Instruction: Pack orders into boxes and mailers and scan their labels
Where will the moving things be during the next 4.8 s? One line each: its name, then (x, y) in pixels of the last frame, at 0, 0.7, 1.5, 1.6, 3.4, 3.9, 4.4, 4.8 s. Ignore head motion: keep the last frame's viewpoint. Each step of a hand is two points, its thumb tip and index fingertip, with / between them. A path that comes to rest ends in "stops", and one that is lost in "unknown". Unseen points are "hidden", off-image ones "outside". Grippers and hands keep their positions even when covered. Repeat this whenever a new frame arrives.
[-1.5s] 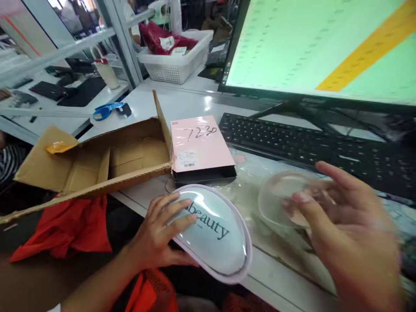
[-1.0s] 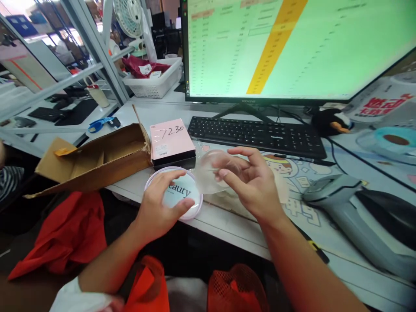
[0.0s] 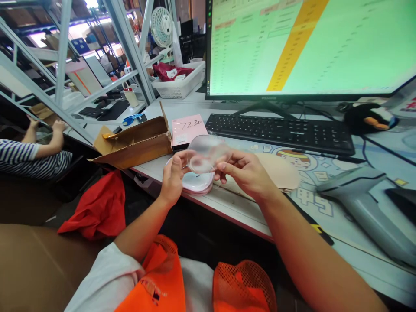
clear silicone pad: (207, 154) (161, 164) (164, 170) (161, 170) (162, 200) (147, 161) (155, 164) (159, 160)
clear silicone pad: hidden hidden (232, 149) (280, 129) (165, 192) (155, 153) (159, 163) (162, 160)
small clear plastic packet: hidden hidden hidden hidden (224, 147) (220, 146) (242, 133) (248, 146)
left hand: (179, 156)/(194, 153) (157, 163)/(158, 161) (158, 170)/(159, 170) (155, 171)/(156, 169) (160, 189)/(160, 190) (148, 150)/(147, 150) (159, 158)/(155, 158) (164, 158)/(154, 151)
right hand: (216, 165)/(219, 167) (224, 178)/(219, 180) (235, 152)/(236, 149) (270, 129)/(269, 135) (249, 151)/(244, 150) (232, 146)/(227, 146) (239, 131)/(239, 123) (245, 143)/(244, 131)

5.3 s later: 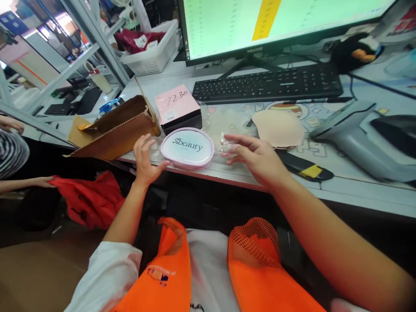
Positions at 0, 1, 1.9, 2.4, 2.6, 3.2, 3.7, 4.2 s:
oval pink-rimmed Sbeauty case: (187, 147) (195, 145) (195, 145) (196, 146) (198, 147) (199, 150) (197, 151) (204, 153)
clear protective plastic film: hidden hidden (243, 107) (220, 170) (221, 164) (244, 144) (302, 119) (403, 179)
left hand: (171, 160)/(156, 137) (183, 157)/(178, 136) (188, 159)/(182, 137) (193, 155)/(186, 136) (193, 156)/(187, 137) (197, 161)/(189, 141) (197, 162)/(191, 142) (229, 190)/(211, 148)
right hand: (229, 146)/(223, 135) (224, 113)/(216, 105) (240, 106)/(234, 104) (213, 149)/(209, 152) (220, 150)/(213, 153) (234, 135)/(229, 130) (280, 107)/(278, 109) (410, 121)/(367, 110)

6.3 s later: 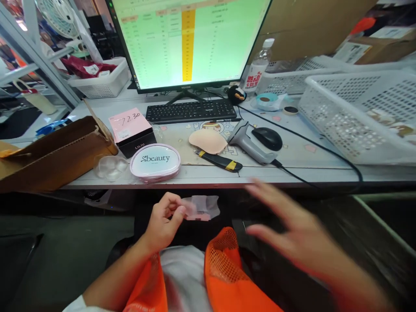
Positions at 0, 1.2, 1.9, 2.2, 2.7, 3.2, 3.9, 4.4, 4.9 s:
oval pink-rimmed Sbeauty case: (155, 162) (164, 159) stops
clear silicone pad: (111, 168) (111, 168) (114, 167) (79, 155) outside outside outside outside outside
left hand: (184, 207)/(180, 208) (162, 173)/(158, 154) (109, 166)/(106, 162) (72, 151)/(74, 153) outside outside outside outside outside
right hand: (228, 225)/(222, 190) (157, 172)/(152, 165) (176, 165)/(172, 147) (178, 164)/(175, 146) (179, 162)/(178, 147) stops

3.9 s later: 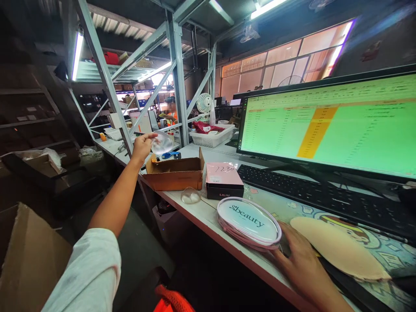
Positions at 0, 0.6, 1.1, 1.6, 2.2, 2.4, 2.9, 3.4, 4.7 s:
clear silicone pad: (162, 143) (162, 149) (165, 148) (169, 151) (168, 162) (172, 189) (189, 233) (201, 245) (202, 234)
left hand: (153, 139)/(158, 135) (158, 142)/(159, 140) (160, 146)/(160, 146) (165, 148)/(164, 148) (160, 158)/(159, 158) (165, 177)/(169, 176) (192, 215)/(194, 223) (204, 227)/(197, 229) (208, 242)/(194, 215)

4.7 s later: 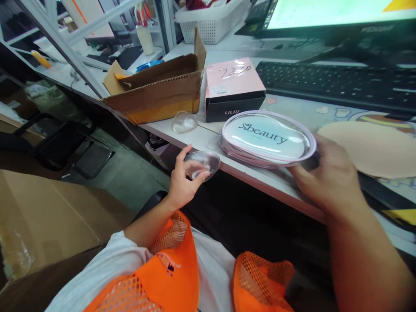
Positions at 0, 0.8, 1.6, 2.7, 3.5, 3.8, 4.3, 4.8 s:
oval pink-rimmed Sbeauty case: (268, 139) (267, 140) (279, 140) (305, 124) stops
clear silicone pad: (201, 165) (193, 124) (175, 106) (195, 108) (245, 108) (306, 80) (305, 67) (310, 73)
clear silicone pad: (185, 122) (185, 122) (179, 110) (201, 116) (258, 116) (370, 41) outside (391, 55)
left hand: (209, 171)/(189, 145) (198, 130)/(192, 117) (173, 99)/(181, 104) (201, 106)/(194, 102) (237, 101)/(237, 104) (308, 86)/(294, 72) (307, 61)/(287, 69) (308, 66)/(288, 73)
right hand: (277, 158)/(295, 132) (282, 157)/(295, 133) (337, 163)/(346, 124) unknown

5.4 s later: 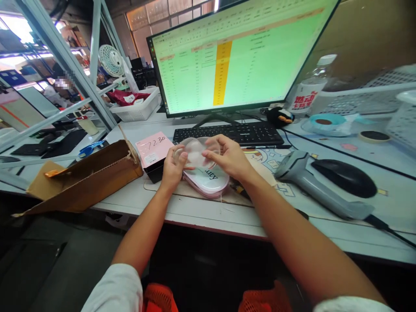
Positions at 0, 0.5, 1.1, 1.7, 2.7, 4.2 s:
clear silicone pad: (189, 153) (183, 156) (187, 155) (169, 184) (157, 189) (157, 189)
clear silicone pad: (204, 153) (192, 160) (190, 153) (175, 186) (170, 193) (170, 193)
beige adhesive bra cups: (246, 175) (246, 175) (246, 175) (243, 170) (200, 274) (155, 253)
left hand: (188, 152)/(183, 147) (187, 152)/(178, 148) (190, 155)/(180, 148) (164, 180)/(159, 175) (203, 308)/(186, 243) (158, 256)/(170, 254)
right hand: (198, 152)/(205, 146) (194, 156)/(198, 151) (193, 159)/(195, 159) (234, 178)/(241, 157) (210, 284)/(211, 251) unknown

